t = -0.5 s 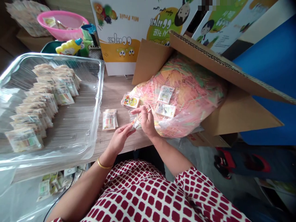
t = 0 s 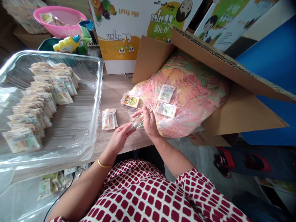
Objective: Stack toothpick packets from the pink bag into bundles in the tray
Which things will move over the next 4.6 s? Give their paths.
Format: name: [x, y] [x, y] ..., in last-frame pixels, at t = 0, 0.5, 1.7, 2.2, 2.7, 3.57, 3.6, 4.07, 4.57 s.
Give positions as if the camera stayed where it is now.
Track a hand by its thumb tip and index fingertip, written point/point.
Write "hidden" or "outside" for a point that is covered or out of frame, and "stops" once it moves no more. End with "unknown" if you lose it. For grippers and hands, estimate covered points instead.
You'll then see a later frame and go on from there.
small clear toothpick packet: [137, 121] [135, 120] [135, 123] [132, 122] [131, 125] [108, 119] stops
left hand: [132, 123]/[136, 123] [132, 122]/[136, 121] [133, 127]/[136, 125] [134, 129]/[136, 128] [130, 129]/[134, 126] [122, 140]/[119, 130] [122, 140]/[119, 130] [118, 141]/[120, 134] [125, 139]/[129, 134]
right hand: [145, 106]/[135, 115] [140, 109]/[132, 116] [155, 97]/[148, 100] [134, 117]/[133, 117] [134, 116]/[132, 117] [130, 111]/[129, 112] [135, 110]/[134, 112] [150, 92]/[148, 96] [171, 96]/[171, 97]

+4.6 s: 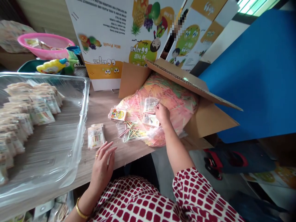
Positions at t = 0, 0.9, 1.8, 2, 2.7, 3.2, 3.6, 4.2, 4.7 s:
small clear toothpick packet: [151, 105] hidden [109, 149] [109, 148] [105, 144] [102, 144] [92, 146] [97, 141] [99, 140]
small bunch of colored toothpicks: hidden hidden hidden hidden [127, 127] [123, 130] [106, 136] [109, 135] [111, 133]
right hand: [155, 107]/[155, 109] [135, 128]/[131, 126] [132, 127]/[131, 127] [130, 132]/[128, 133] [130, 129]/[130, 126] [124, 131]/[125, 128] [104, 141]/[110, 134] [109, 140]/[112, 135] [111, 137]/[112, 134]

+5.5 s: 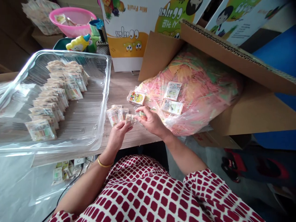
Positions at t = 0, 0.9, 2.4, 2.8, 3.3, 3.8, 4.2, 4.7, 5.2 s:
small clear toothpick packet: [131, 119] [136, 120] [137, 121] [135, 122] [128, 122] [119, 127] [123, 127] [124, 131] [126, 134]
left hand: [132, 122]/[133, 121] [133, 123]/[136, 121] [136, 125]/[139, 120] [135, 126]/[138, 122] [126, 123]/[129, 122] [118, 127]/[121, 125] [122, 128]/[124, 126] [121, 134]/[123, 133] [123, 137]/[125, 134]
right hand: [137, 117]/[137, 113] [152, 95]/[144, 111] [143, 105]/[131, 103] [136, 118]/[129, 111] [135, 115]/[132, 114] [141, 121]/[141, 117] [123, 123]/[123, 124] [126, 110]/[125, 110] [129, 109]/[126, 107]

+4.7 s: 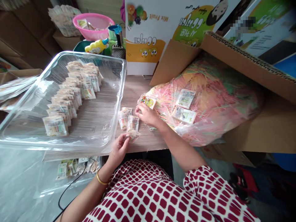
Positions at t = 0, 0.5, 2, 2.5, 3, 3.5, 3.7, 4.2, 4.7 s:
small clear toothpick packet: [133, 123] [134, 117] [124, 118] [124, 118] [124, 118] [124, 118] [124, 118] hidden hidden
small clear toothpick packet: [132, 134] [135, 138] [142, 129] [144, 124] [146, 128] [144, 127] [145, 129] [129, 118] [124, 116]
left hand: [130, 138]/[132, 136] [131, 141]/[133, 138] [143, 134]/[144, 132] [139, 129]/[143, 127] [142, 133]/[146, 130] [141, 132]/[146, 130] [144, 134]/[146, 130] [130, 137]/[127, 126] [135, 135]/[129, 123]
right hand: [136, 113]/[135, 114] [140, 113]/[137, 111] [154, 117]/[156, 116] [162, 119]/[157, 118] [153, 126]/[148, 125] [146, 125]/[142, 122] [147, 119]/[142, 118] [131, 117]/[128, 116] [148, 117]/[147, 119]

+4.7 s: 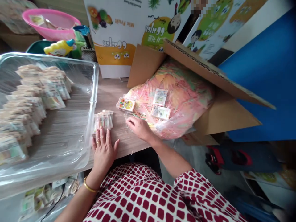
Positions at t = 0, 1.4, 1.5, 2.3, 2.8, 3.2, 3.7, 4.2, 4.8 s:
small clear toothpick packet: hidden [126, 132] [128, 133] [138, 137] [138, 137] [134, 132] [126, 130] [126, 127] [123, 122]
left hand: [118, 140]/[110, 129] [127, 134]/[131, 130] [128, 137]/[131, 133] [134, 140]/[137, 139] [134, 141]/[137, 140] [132, 136]/[136, 132] [126, 128]/[126, 127] [125, 126]/[127, 128] [124, 121]/[124, 123]
right hand: [129, 120]/[128, 122] [134, 132]/[136, 135] [138, 129]/[137, 131] [148, 111]/[145, 106] [140, 113]/[141, 109] [141, 112]/[140, 112] [144, 106]/[142, 106] [142, 101]/[145, 107] [141, 110]/[140, 113]

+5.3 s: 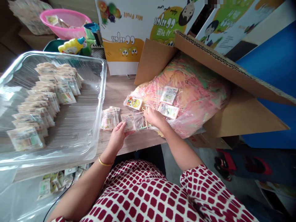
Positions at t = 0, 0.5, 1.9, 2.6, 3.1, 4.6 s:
small clear toothpick packet: [128, 122] [130, 123] [136, 120] [137, 121] [136, 122] [135, 126]
small bunch of colored toothpicks: [145, 111] hidden [145, 113] [142, 117] hidden hidden
left hand: [129, 121]/[129, 124] [132, 120]/[133, 123] [132, 122]/[135, 122] [132, 125]/[136, 122] [132, 122]/[136, 121] [132, 129]/[137, 123]

